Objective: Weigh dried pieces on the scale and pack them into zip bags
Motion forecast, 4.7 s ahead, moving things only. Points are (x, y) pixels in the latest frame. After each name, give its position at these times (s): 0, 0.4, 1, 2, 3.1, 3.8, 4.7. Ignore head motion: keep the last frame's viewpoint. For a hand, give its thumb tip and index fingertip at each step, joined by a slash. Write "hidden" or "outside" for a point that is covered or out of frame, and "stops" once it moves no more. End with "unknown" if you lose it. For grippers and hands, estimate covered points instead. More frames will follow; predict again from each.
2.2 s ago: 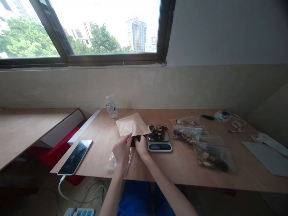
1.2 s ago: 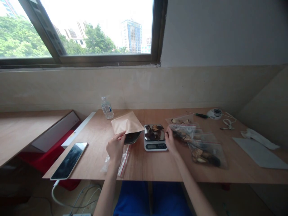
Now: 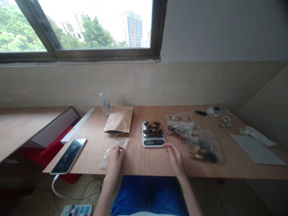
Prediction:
clear zip bag with red seal: (115, 152) (141, 142) (139, 137) (141, 142) (138, 143) (143, 144) (138, 144)
bunch of dark brown dried pieces: (153, 129) (153, 129) (153, 129) (149, 127) (150, 128) (145, 126) (138, 140)
left hand: (123, 150)/(124, 151) (139, 148)/(141, 144) (135, 133)/(134, 127) (137, 134)/(138, 134) (132, 134)/(134, 139) (138, 132)/(140, 134) (131, 135)/(134, 139)
right hand: (168, 147)/(164, 146) (142, 149)/(140, 149) (156, 134)/(157, 127) (150, 129)/(148, 126) (147, 132)/(146, 129) (143, 125)/(142, 122) (152, 142)/(148, 139)

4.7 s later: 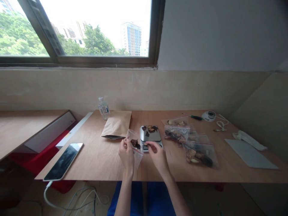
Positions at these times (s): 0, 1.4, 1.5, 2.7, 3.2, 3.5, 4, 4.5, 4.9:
clear zip bag with red seal: (135, 148) (137, 146) (137, 146) (135, 145) (137, 145) (145, 144) (147, 150) (149, 154) (150, 153)
bunch of dark brown dried pieces: (136, 144) (136, 144) (137, 144) (135, 142) (137, 144) (145, 148) (147, 154) (148, 158) (150, 156)
left hand: (129, 139)/(132, 143) (131, 138)/(133, 143) (131, 138)/(134, 143) (127, 141)/(131, 141) (127, 142)/(130, 138) (130, 140)/(128, 138) (133, 142)/(136, 144) (135, 145)/(136, 146) (137, 146)/(137, 145)

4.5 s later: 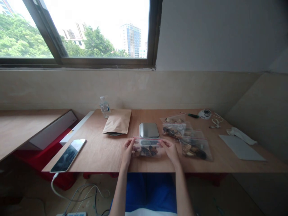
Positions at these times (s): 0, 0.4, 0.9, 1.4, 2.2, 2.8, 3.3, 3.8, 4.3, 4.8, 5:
left hand: (135, 140)/(136, 141) (136, 140)/(137, 140) (136, 140)/(137, 141) (135, 140)/(136, 140) (138, 142)/(138, 142) (139, 142)/(138, 143) (140, 142)/(140, 143) (140, 142)/(139, 144) (141, 144)/(141, 143) stops

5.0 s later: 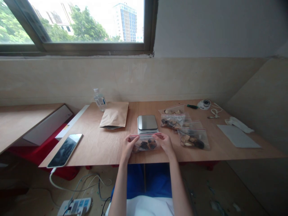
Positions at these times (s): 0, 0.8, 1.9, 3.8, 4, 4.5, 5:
clear zip bag with red seal: (145, 143) (146, 143) (146, 143) (145, 143) (165, 137) (175, 127) (175, 130)
bunch of dark brown dried pieces: (145, 145) (146, 146) (146, 145) (145, 148) (164, 142) (173, 129) (170, 130)
right hand: (154, 136)/(153, 135) (151, 136)/(151, 136) (149, 136)/(148, 136) (159, 132)/(155, 142) (182, 128)/(174, 136) (178, 130)/(182, 124) (173, 133)/(175, 127)

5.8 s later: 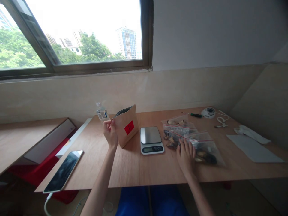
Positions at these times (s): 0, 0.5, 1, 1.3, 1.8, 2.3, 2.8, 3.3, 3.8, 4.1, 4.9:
clear zip bag with red seal: (181, 143) (181, 143) (181, 143) (181, 143) (180, 145) (161, 141) (135, 154) (136, 153) (136, 153) (135, 154) (140, 144)
bunch of dark brown dried pieces: (175, 143) (175, 143) (175, 143) (175, 143) (178, 147) (159, 134) hidden hidden hidden hidden (140, 149)
left hand: (113, 122)/(113, 125) (117, 131)/(110, 126) (123, 147)/(127, 151) (123, 148)/(128, 154) (124, 149)/(128, 157) (137, 155)/(145, 159) (136, 151)/(141, 154) (136, 151)/(140, 154) (138, 153)/(142, 156) (139, 154)/(142, 160) (131, 148)/(139, 141)
right hand: (179, 147)/(180, 140) (183, 147)/(183, 139) (185, 148)/(182, 141) (186, 140)/(182, 136) (182, 140)/(183, 138) (154, 144)/(154, 145) (140, 153)/(138, 156) (140, 152)/(138, 154) (141, 153)/(141, 156) (143, 150)/(142, 152) (143, 132)/(142, 130)

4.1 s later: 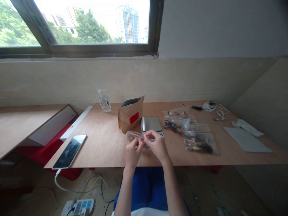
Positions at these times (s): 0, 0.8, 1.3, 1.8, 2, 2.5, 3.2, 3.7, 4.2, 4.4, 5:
clear zip bag with red seal: (137, 139) (141, 131) (138, 130) (137, 133) (137, 134) (140, 134) (136, 134) stops
bunch of dark brown dried pieces: hidden (141, 135) (139, 136) (138, 137) (137, 137) (139, 137) (137, 137) (135, 138) (135, 139) (134, 138) (136, 136)
left hand: (141, 139)/(144, 145) (133, 134)/(140, 128) unknown
right hand: (145, 136)/(144, 137) (146, 119)/(145, 117) (144, 123)/(138, 123) (138, 134)/(129, 132) (138, 137)/(129, 134) (135, 128)/(131, 131) (140, 131)/(134, 132) (133, 98)/(127, 97) (129, 104)/(124, 104) (131, 103)/(126, 101) (139, 133)/(134, 131)

